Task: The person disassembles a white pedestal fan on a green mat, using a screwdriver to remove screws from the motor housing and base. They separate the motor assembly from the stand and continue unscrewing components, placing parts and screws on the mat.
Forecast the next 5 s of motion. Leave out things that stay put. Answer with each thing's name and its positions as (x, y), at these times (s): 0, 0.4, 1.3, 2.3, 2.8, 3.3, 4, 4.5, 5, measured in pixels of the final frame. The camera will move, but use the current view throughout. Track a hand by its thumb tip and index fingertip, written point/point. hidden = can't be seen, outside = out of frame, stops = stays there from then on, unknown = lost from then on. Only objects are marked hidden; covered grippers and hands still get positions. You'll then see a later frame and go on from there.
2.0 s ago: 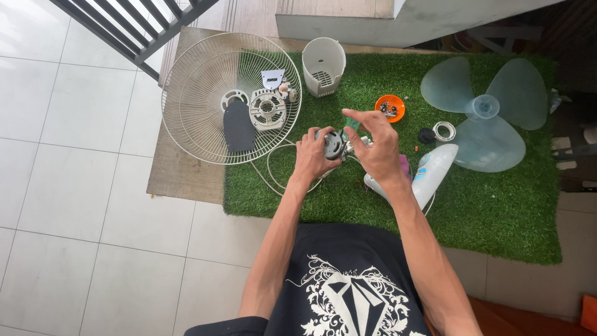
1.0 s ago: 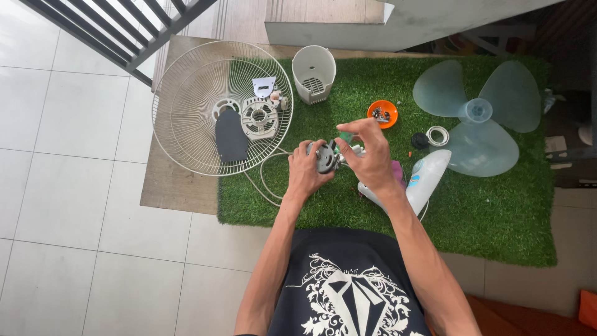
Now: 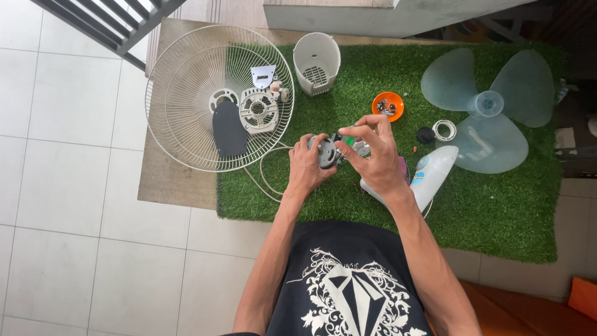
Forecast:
green-handled screwdriver: (348, 142) (347, 138) (348, 143) (349, 150) (353, 156) (378, 156) (363, 168) (354, 173) (324, 145)
right hand: (337, 147)/(343, 129) (334, 148)/(345, 122) (334, 149)/(346, 125) (337, 151)/(346, 134) (339, 155)/(347, 142) (395, 143)/(397, 138) (334, 189)/(339, 185) (341, 170)/(344, 165) (288, 129)/(291, 126)

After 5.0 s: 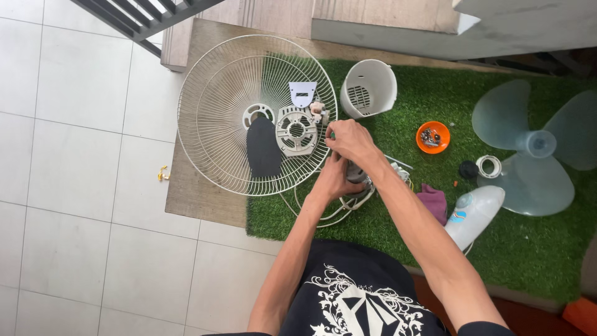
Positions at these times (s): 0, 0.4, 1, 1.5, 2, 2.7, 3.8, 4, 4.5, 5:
green-handled screwdriver: (363, 161) (341, 135) (436, 151) (397, 189) (386, 196) (384, 203) (423, 174) (425, 174) (415, 201) (402, 234)
grey metal motor cover: (354, 173) (354, 171) (355, 168) (362, 175) (362, 182) (362, 182) (364, 180) stops
fan motor body with wiring: (359, 187) (361, 185) (360, 182) (366, 192) (367, 198) (366, 197) (373, 187) (373, 190) (372, 194) (362, 198)
left hand: (362, 189)/(351, 151) (360, 189)/(350, 156) (362, 187)/(355, 151) (370, 193)/(365, 158) (372, 197)/(364, 163) (372, 196)/(364, 163) (371, 199)/(367, 161) (370, 203)/(368, 164) (369, 203)/(360, 160) (365, 206)/(352, 162)
right hand: (328, 140)/(330, 136) (335, 137)/(336, 131) (428, 144)/(432, 139) (381, 185)/(384, 175) (376, 195)/(379, 186) (373, 197)/(382, 182) (420, 146)/(421, 147) (427, 138)/(427, 139) (385, 177)/(389, 169) (387, 182)/(384, 178)

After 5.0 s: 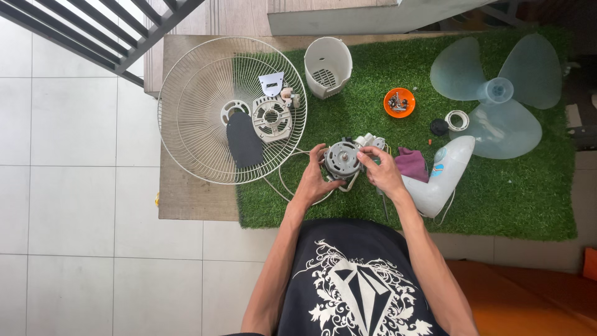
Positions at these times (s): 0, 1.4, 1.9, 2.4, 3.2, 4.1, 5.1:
grey metal motor cover: (342, 159) (356, 145) (354, 155) (357, 160) (344, 158) (246, 106) (231, 89)
fan motor body with wiring: (340, 175) (338, 168) (339, 169) (337, 168) (329, 167) (328, 182) (339, 163)
left hand: (345, 183)/(323, 143) (338, 174)/(339, 156) (346, 172)/(337, 149) (340, 171)/(330, 152) (335, 170)/(326, 149) (335, 183)/(330, 159) (344, 174)/(335, 160)
right hand: (360, 156)/(358, 154) (346, 169)/(367, 129) (347, 169)/(361, 152) (347, 177)/(368, 152) (342, 172)/(352, 151) (246, 126)/(261, 95) (274, 104)/(276, 92)

